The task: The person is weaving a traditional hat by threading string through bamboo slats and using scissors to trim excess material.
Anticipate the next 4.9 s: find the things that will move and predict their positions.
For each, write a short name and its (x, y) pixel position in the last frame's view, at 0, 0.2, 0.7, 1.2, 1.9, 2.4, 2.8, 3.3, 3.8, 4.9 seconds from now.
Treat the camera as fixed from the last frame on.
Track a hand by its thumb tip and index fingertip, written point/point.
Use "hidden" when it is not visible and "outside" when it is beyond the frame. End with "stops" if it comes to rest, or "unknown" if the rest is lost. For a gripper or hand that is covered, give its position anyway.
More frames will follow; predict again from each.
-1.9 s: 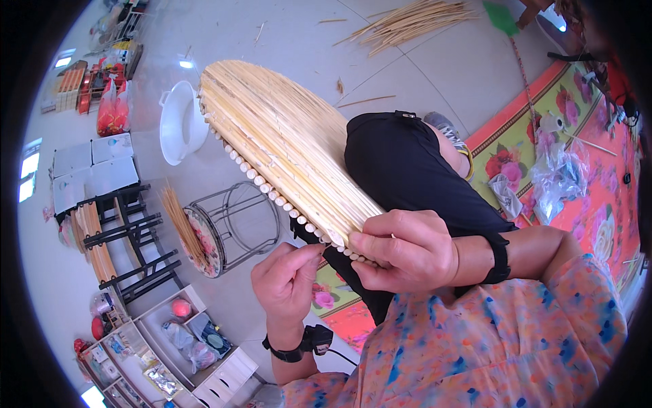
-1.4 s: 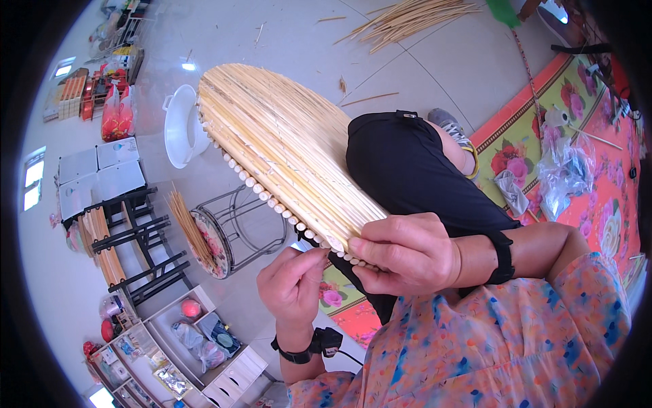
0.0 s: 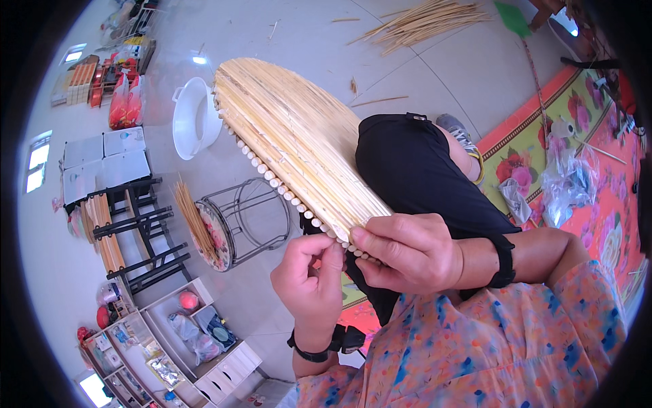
round woven bamboo slat disc: (304, 148) (302, 151) (280, 162) (331, 206) (341, 193) (371, 132) (384, 133) (360, 143) (337, 139) (329, 143)
needle threaded with white string: (339, 243) (368, 220) (341, 184) (327, 197) (335, 176) (380, 164) (408, 166) (418, 196) hidden (283, 230)
left hand: (335, 241)/(326, 242) (337, 243)/(318, 241) (273, 232)/(236, 201) (332, 227)/(320, 200) (341, 207)/(327, 195) (416, 184)/(390, 164) (457, 201)/(422, 167) (410, 192)/(406, 190) (383, 197)/(384, 200) (237, 218)/(250, 214)
right hand: (368, 252)/(359, 234) (368, 253)/(357, 237) (360, 223)/(339, 209) (376, 192)/(350, 177) (386, 159)/(423, 174) (394, 133)/(414, 110) (433, 117)/(429, 85) (401, 143)/(400, 98) (379, 162)/(413, 154) (392, 200)/(417, 189)

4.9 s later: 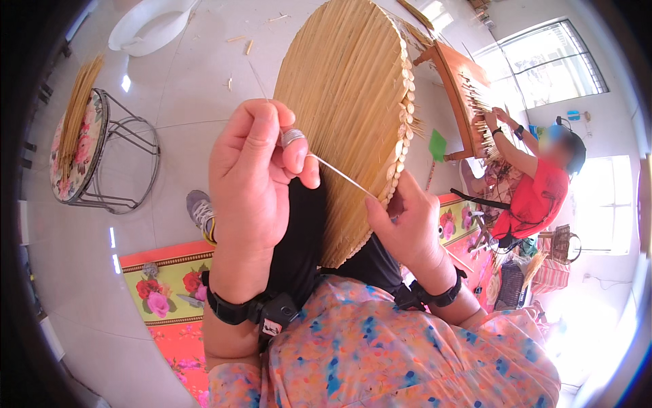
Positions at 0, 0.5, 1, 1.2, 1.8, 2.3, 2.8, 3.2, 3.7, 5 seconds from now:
round woven bamboo slat disc: (341, 128) (343, 127) (343, 132) (343, 133) (341, 130) (343, 131) (343, 131) (343, 131) (319, 123) (324, 119)
needle threaded with white string: (316, 158) (309, 160) (344, 202) (357, 211) (360, 218) (360, 219) (359, 220) (360, 220) (308, 224) (317, 225)
left hand: (258, 104)/(281, 115) (251, 108)/(270, 118) (326, 210)/(333, 194) (327, 233)/(341, 211) (334, 241)/(345, 222) (333, 241)/(345, 224) (332, 244)/(345, 225) (326, 250)/(345, 227) (287, 239)/(306, 222) (300, 245)/(321, 210)
right hand: (365, 202)/(393, 201) (366, 200)/(389, 198) (357, 225)/(382, 186) (358, 225)/(381, 192) (362, 225)/(381, 196) (363, 225)/(381, 197) (362, 226)/(382, 198) (358, 224)/(378, 196) (326, 231)/(350, 187) (330, 236)/(352, 177)

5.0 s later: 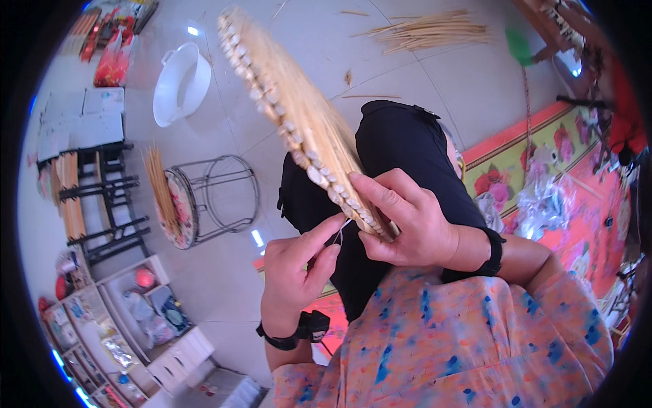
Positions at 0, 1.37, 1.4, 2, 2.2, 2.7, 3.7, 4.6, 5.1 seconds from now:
round woven bamboo slat disc: (303, 128) (305, 120) (306, 118) (306, 111) (305, 110) (302, 111) (298, 116) (297, 113) (298, 106)
needle threaded with white string: (342, 227) (334, 226) (334, 225) (324, 225) (323, 224) (320, 226) (332, 219) (333, 205) (326, 188)
left hand: (332, 248)/(339, 214) (327, 231)/(329, 215) (326, 232)/(327, 215) (322, 229)/(319, 215) (321, 228)/(319, 216) (316, 226)/(316, 211) (326, 218)/(325, 211) (329, 210)/(324, 214) (326, 202)/(311, 173)
right hand: (367, 230)/(352, 174) (357, 230)/(347, 181) (356, 230)/(346, 182) (353, 230)/(343, 180) (353, 230)/(345, 178) (348, 236)/(340, 180) (358, 229)/(344, 175) (354, 223)/(344, 170) (352, 208)/(341, 156)

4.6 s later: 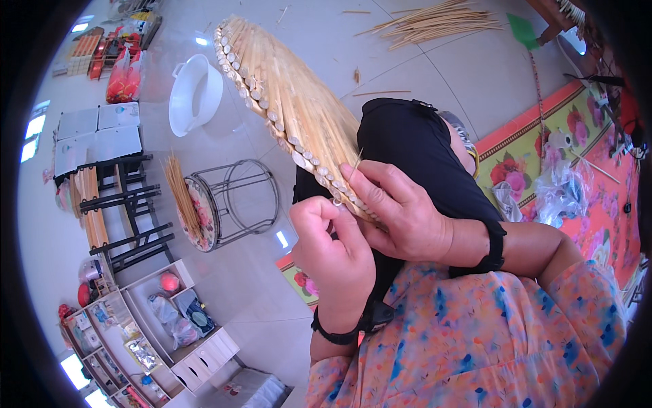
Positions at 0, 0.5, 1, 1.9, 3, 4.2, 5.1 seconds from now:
round woven bamboo slat disc: (295, 117) (296, 111) (309, 109) (290, 126) (369, 132) (332, 147) (311, 123)
needle threaded with white string: (337, 201) (327, 186) (344, 83) hidden (411, 147) hidden (303, 228)
left hand: (333, 206)/(328, 211) (329, 199)/(312, 173) (246, 177)/(187, 150) (264, 166)/(247, 176) (430, 221)/(387, 187) (363, 204)/(361, 223) (261, 256)/(259, 252)
right hand: (360, 218)/(342, 167) (358, 204)/(340, 154) (383, 104)/(346, 72) (356, 95)/(345, 64) (372, 150)/(405, 142) (377, 206)/(399, 201) (349, 229)/(375, 210)

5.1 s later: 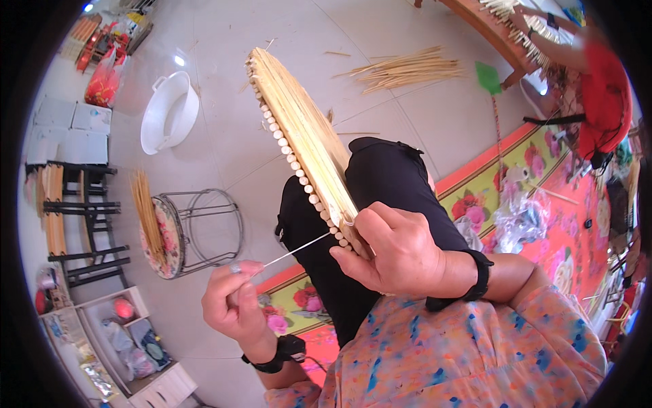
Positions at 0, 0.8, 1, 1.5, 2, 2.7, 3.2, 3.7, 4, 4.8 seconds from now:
round woven bamboo slat disc: (309, 151) (310, 146) (316, 144) (316, 156) (324, 178) (320, 183) (321, 179) (324, 178) (328, 171) (328, 168)
needle threaded with white string: (290, 253) (284, 283) (294, 278) (313, 256) (328, 231) (329, 228) (333, 224) (332, 234) (346, 222) (346, 221)
left hand: (247, 279)/(244, 276) (227, 308)/(231, 310) (279, 297)/(278, 292) (283, 279)/(301, 280) (318, 247)/(319, 241) (313, 241)/(324, 234) (315, 237)/(328, 232) (320, 249)/(313, 229) (335, 241)/(326, 237) (331, 241)/(326, 237)
right hand: (338, 252)/(364, 234) (328, 273)/(347, 233) (331, 269)/(347, 220) (344, 256)/(353, 213) (351, 218)/(364, 203) (348, 208)/(372, 207) (357, 203)/(375, 203) (376, 250)/(374, 196) (388, 248)/(388, 192) (388, 247)/(386, 193)

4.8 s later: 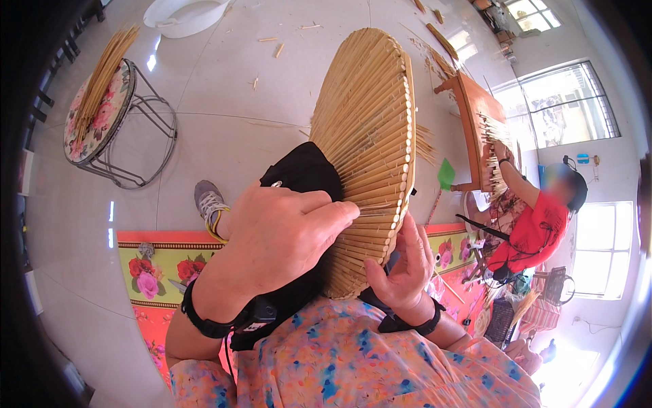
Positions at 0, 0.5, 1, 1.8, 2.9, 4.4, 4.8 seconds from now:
round woven bamboo slat disc: (361, 158) (361, 159) (361, 160) (369, 142) (375, 139) stops
needle threaded with white string: (375, 210) (374, 210) (356, 208) (331, 205) (310, 196) (314, 203) (335, 215)
right hand: (365, 254)/(404, 207) (364, 254)/(404, 207) (363, 254)/(404, 208) (338, 261)/(380, 205) (339, 267)/(373, 223) (337, 266)/(374, 218) (335, 266)/(374, 217)

